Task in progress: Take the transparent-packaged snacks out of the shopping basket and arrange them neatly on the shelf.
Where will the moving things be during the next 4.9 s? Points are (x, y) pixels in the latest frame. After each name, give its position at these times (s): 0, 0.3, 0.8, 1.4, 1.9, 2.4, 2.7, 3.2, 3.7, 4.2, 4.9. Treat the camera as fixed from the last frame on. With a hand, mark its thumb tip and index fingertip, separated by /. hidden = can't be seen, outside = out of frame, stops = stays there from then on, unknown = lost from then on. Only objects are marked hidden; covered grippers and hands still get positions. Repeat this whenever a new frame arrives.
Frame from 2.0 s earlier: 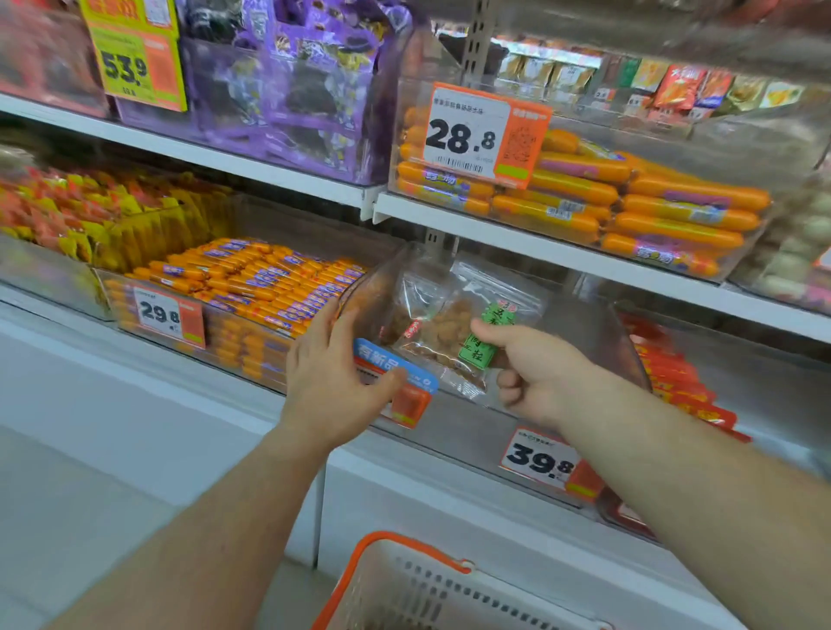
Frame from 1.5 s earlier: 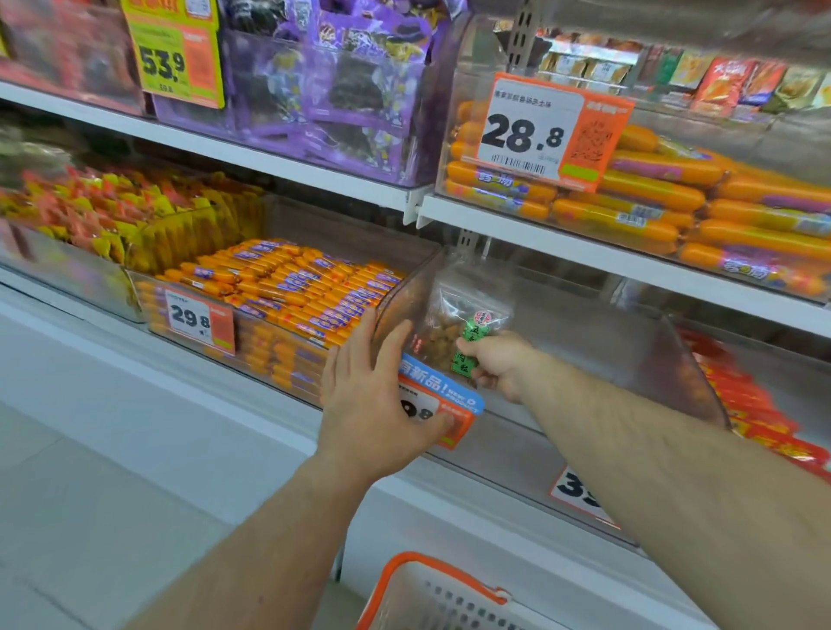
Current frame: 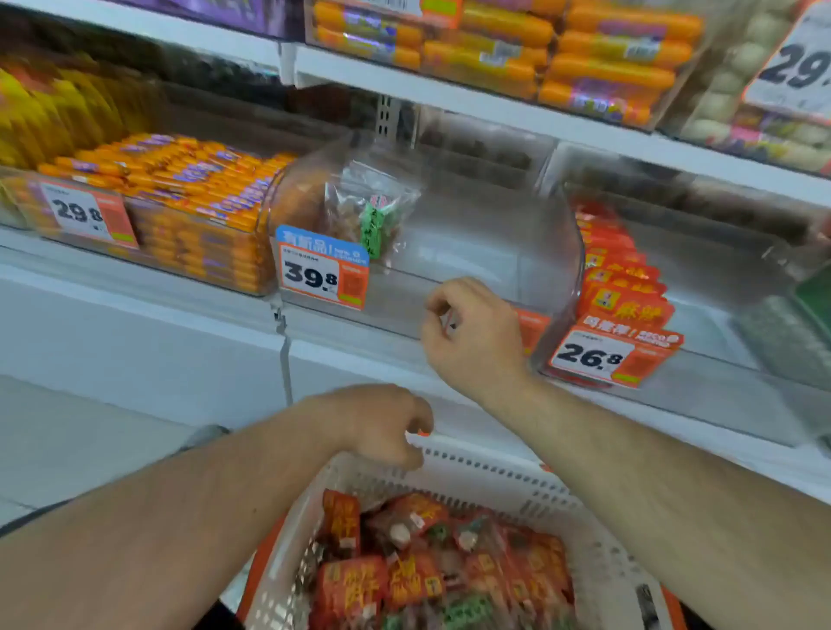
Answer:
clear snack pouch with green label: (465, 608) (465, 608) outside (479, 494) (439, 366) (403, 204) (363, 201) (357, 224) (359, 223) stops
left hand: (426, 455)/(434, 422) (430, 502)/(434, 465) (433, 508)/(442, 466) (436, 422)/(413, 398) (406, 300)/(405, 303) (325, 275)/(272, 190) (355, 281)/(274, 187) (354, 287)/(284, 194) (367, 267)/(326, 195) (447, 478)/(458, 457) (443, 500)/(449, 472)
right hand: (434, 311)/(431, 314) (447, 522)/(455, 526) outside/(493, 621) (479, 477)/(464, 447) (452, 379)/(446, 384) (424, 217)/(424, 223) (379, 215)/(384, 214) (359, 245)/(376, 247) (387, 233)/(400, 240) (458, 401)/(457, 409) outside

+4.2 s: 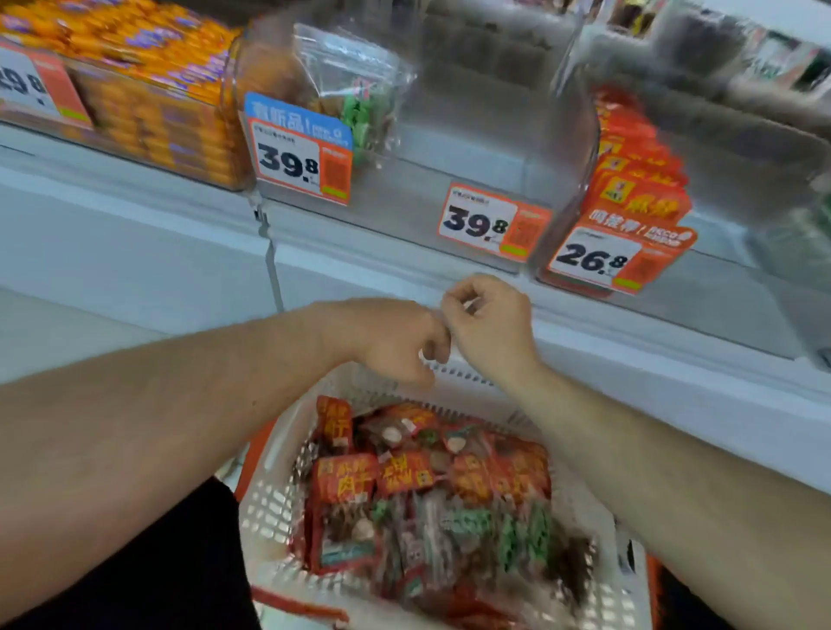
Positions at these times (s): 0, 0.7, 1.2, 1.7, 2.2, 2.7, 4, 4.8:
clear snack pouch with green label: (465, 536) (464, 547) (437, 379) (401, 284) (370, 194) (347, 75) (339, 112) (339, 112)
left hand: (433, 375)/(446, 357) (429, 395)/(437, 373) (422, 357)/(416, 341) (387, 241)/(385, 232) (320, 91)/(332, 101) (336, 167)/(229, 55) (397, 266)/(421, 252) (434, 426)/(437, 425)
right hand: (448, 302)/(446, 308) (454, 517)/(464, 512) (460, 348)/(463, 355) (469, 298)/(504, 319) (379, 214)/(374, 212) (361, 85)/(367, 105) (413, 89)/(412, 103) (545, 514)/(526, 510)

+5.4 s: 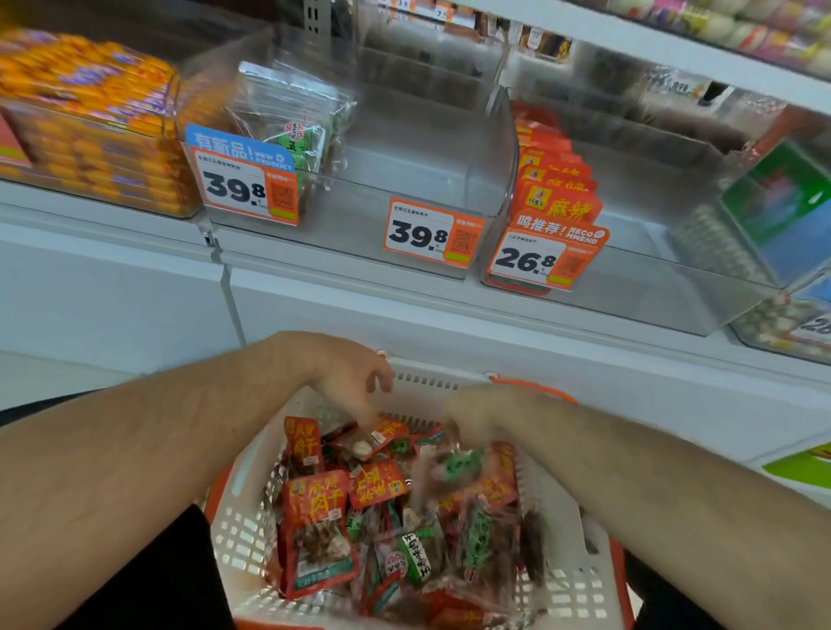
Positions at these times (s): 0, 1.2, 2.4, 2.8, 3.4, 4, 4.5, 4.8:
clear snack pouch with green label: (452, 470) (347, 103) (272, 143) (263, 145) stops
clear snack pouch with green label: (482, 548) (482, 548) (482, 548) (482, 548) (482, 548) (480, 540) (414, 393) (388, 369)
left hand: (379, 425)/(392, 388) (210, 126)/(194, 88) (272, 191)/(163, 91) (347, 241)/(353, 213) (379, 423)/(381, 412) (377, 417)/(386, 396) (380, 401)/(371, 387) (364, 324)/(354, 336)
right hand: (465, 438)/(460, 439) (345, 103)/(346, 98) (269, 189)/(291, 193) (349, 92)/(340, 87) (442, 482)/(438, 482) (482, 498)/(474, 500) (451, 389)/(454, 384) (425, 376)/(435, 368)

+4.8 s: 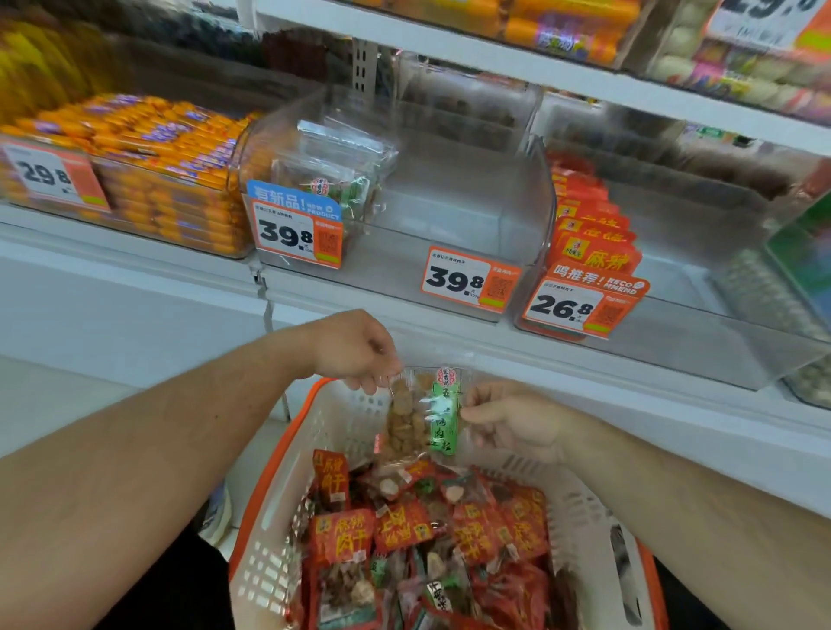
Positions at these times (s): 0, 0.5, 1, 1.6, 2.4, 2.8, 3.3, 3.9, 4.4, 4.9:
clear snack pouch with green label: (422, 413) (388, 329) (341, 80) (294, 162) (308, 185) (305, 182) (309, 180) (309, 191) stops
left hand: (399, 366)/(389, 377) (375, 258)/(363, 289) (256, 170)/(265, 165) (275, 184)/(227, 124) (318, 189)/(294, 120) (300, 163)/(283, 126) (291, 156)/(292, 126) (283, 162)/(295, 148) (291, 165)/(298, 151) (291, 168)/(297, 159)
right hand: (458, 419)/(468, 412) (406, 346)/(418, 370) (365, 117)/(365, 135) (323, 187)/(338, 203) (339, 220)/(335, 239) (348, 234)/(330, 246) (333, 205)/(331, 210) (373, 195)/(369, 188) (350, 198)/(352, 179) (357, 195)/(354, 180)

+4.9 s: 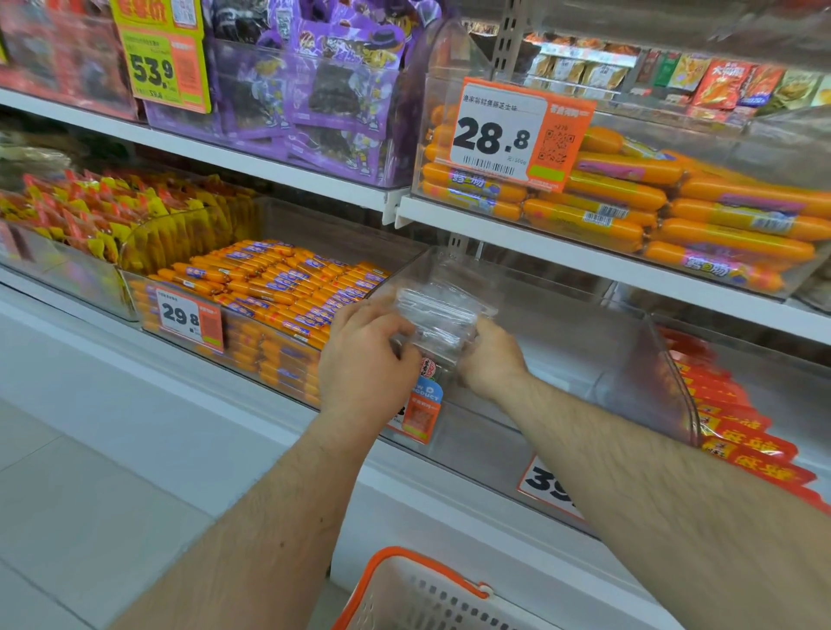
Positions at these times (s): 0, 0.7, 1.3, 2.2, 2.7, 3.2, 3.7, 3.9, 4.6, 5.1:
small green and white snack packet: hidden hidden hidden hidden outside outside outside (545, 561) (527, 335) (507, 330)
left hand: (400, 340)/(406, 330) (394, 301)/(350, 273) (388, 302)/(349, 274) (536, 414)/(518, 431) outside outside outside/(498, 604) (533, 479)/(513, 477) (464, 382)/(401, 300) (457, 380)/(399, 302)
right hand: (455, 360)/(455, 347) (510, 276)/(473, 307) (491, 266)/(443, 295) (542, 310)/(536, 320) outside outside outside/(518, 620) (532, 572)/(512, 545) (515, 333)/(531, 342) (505, 331)/(517, 339)

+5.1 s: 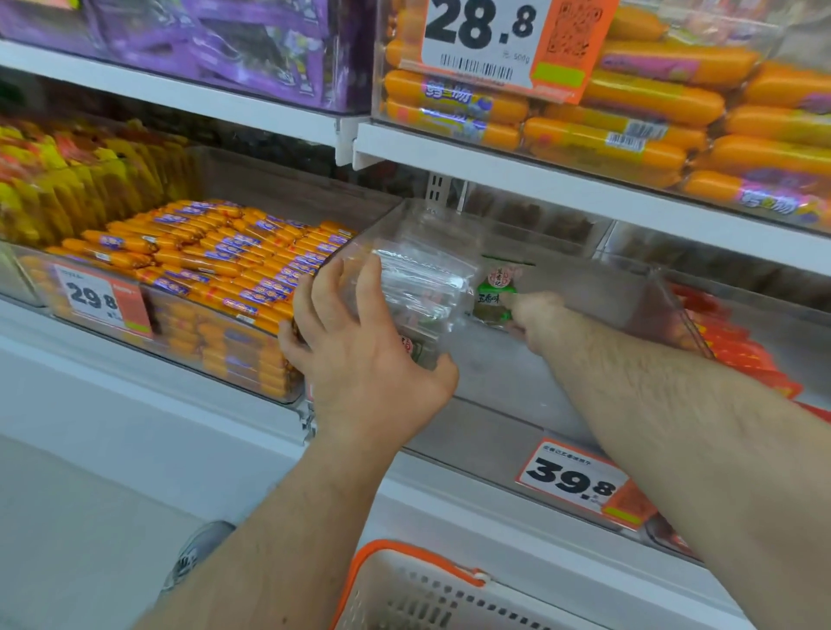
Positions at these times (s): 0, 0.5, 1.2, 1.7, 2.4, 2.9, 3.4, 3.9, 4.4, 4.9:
clear snack pouch with green label: hidden hidden hidden outside outside outside (523, 421) (550, 357) (507, 302) (502, 295)
left hand: (443, 361)/(366, 267) (458, 355)/(368, 258) outside outside/(522, 620) outside/(532, 616) outside (520, 421)/(510, 403) (509, 314)/(397, 250) (447, 364)/(353, 260) (444, 360)/(358, 267)
right hand: (493, 295)/(507, 303) (500, 301)/(505, 304) (542, 577)/(547, 611) outside outside outside (590, 479)/(608, 461) (586, 361)/(592, 360) (522, 299)/(527, 301) (517, 299)/(515, 292)

